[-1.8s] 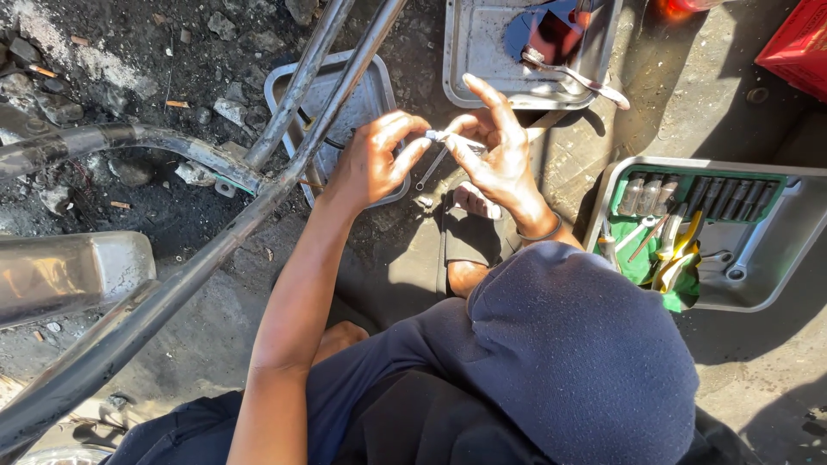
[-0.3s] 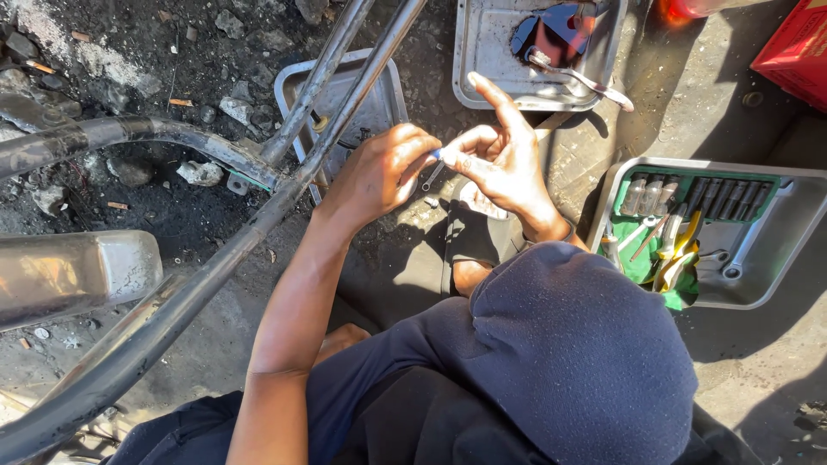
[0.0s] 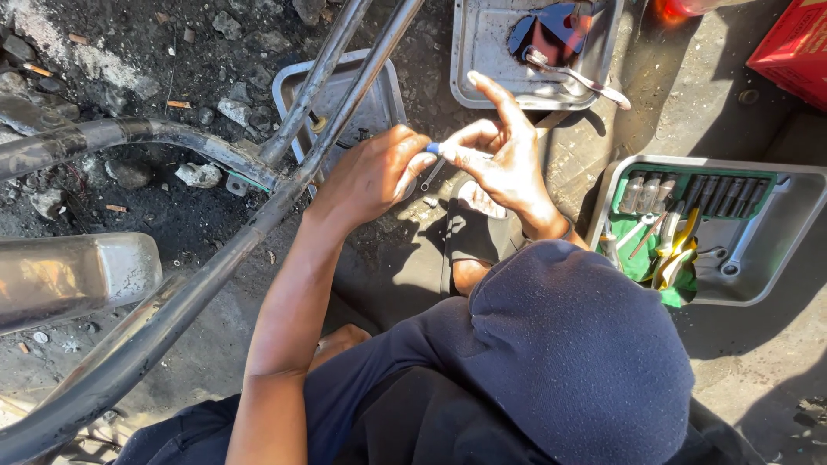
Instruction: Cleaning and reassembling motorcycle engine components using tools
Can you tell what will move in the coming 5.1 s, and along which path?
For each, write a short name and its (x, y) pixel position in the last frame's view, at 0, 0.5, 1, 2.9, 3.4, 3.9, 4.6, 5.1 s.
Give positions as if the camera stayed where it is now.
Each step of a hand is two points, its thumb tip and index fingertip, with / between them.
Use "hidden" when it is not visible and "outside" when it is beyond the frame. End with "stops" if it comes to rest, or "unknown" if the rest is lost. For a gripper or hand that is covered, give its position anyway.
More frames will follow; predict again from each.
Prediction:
green and yellow cloth scrap: (633, 247) (633, 247) (633, 247) (633, 247) (633, 247) (671, 292) (601, 212) (567, 226)
small bluish-white paper scrap: (434, 149) (469, 189) (539, 282) hidden hidden hidden hidden hidden
left hand: (430, 163)/(431, 148) (441, 189)/(459, 191) (503, 250)/(519, 261) (605, 247)/(606, 239) (578, 229)/(588, 218) (617, 263)/(622, 256) (618, 243)/(619, 240) (575, 272)/(589, 258)
right hand: (442, 156)/(472, 81) (471, 195)/(493, 130) (535, 267)/(541, 240) unknown

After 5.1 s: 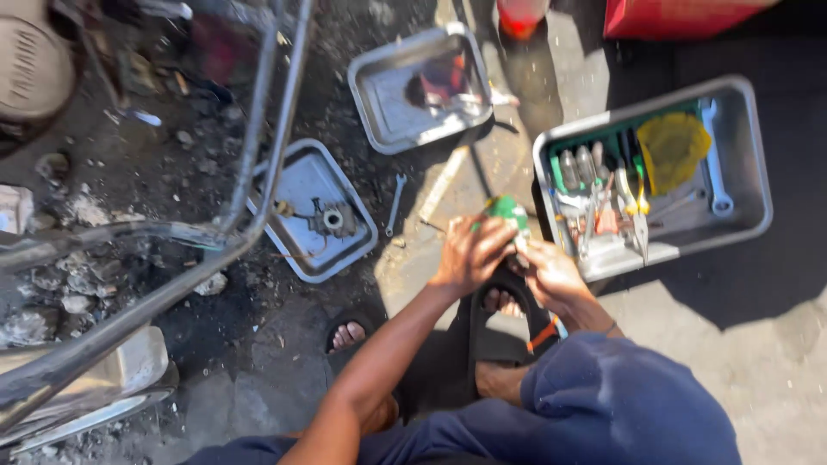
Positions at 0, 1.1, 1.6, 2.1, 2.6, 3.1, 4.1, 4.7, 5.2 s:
green and yellow cloth scrap: (504, 216) (486, 243) (468, 221) (497, 238) (488, 245) (508, 255) (553, 250) (672, 202) (672, 202)
left hand: (514, 246)/(513, 227) (498, 273)/(501, 258) (468, 223)/(469, 210) (503, 244)/(506, 237) (492, 229)/(494, 224) (512, 245)/(511, 240) (539, 253)/(540, 240) outside/(631, 425) (345, 364)/(345, 344)
right hand: (515, 239)/(510, 239) (507, 267)/(509, 263) (532, 239)/(515, 234) (505, 245)/(502, 245) (503, 250)/(503, 243) (524, 236)/(516, 256) (564, 255)/(569, 262) (693, 273)/(698, 280) unknown

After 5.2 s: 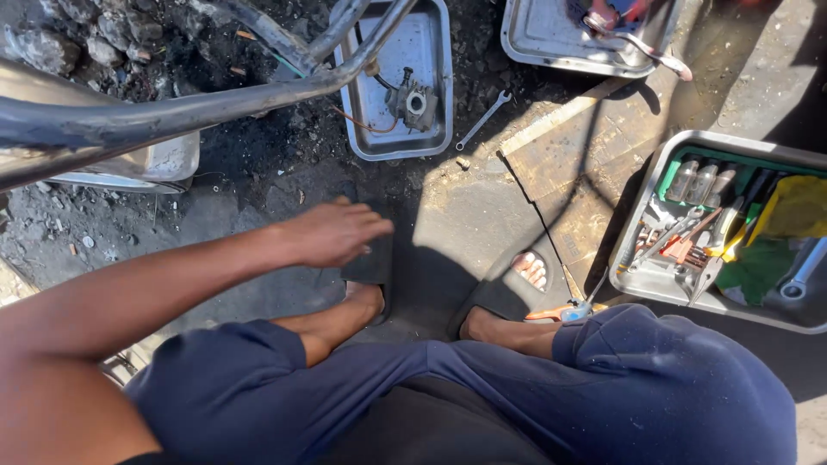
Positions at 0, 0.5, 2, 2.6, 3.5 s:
small steel tray with carburetor: (395, 78) (395, 70) (536, 153) (539, 149) (548, 149)
left hand: (377, 256)/(384, 238) (358, 109)/(348, 95) (536, 169)/(543, 150) (534, 178)/(540, 153) (529, 175)/(529, 158)

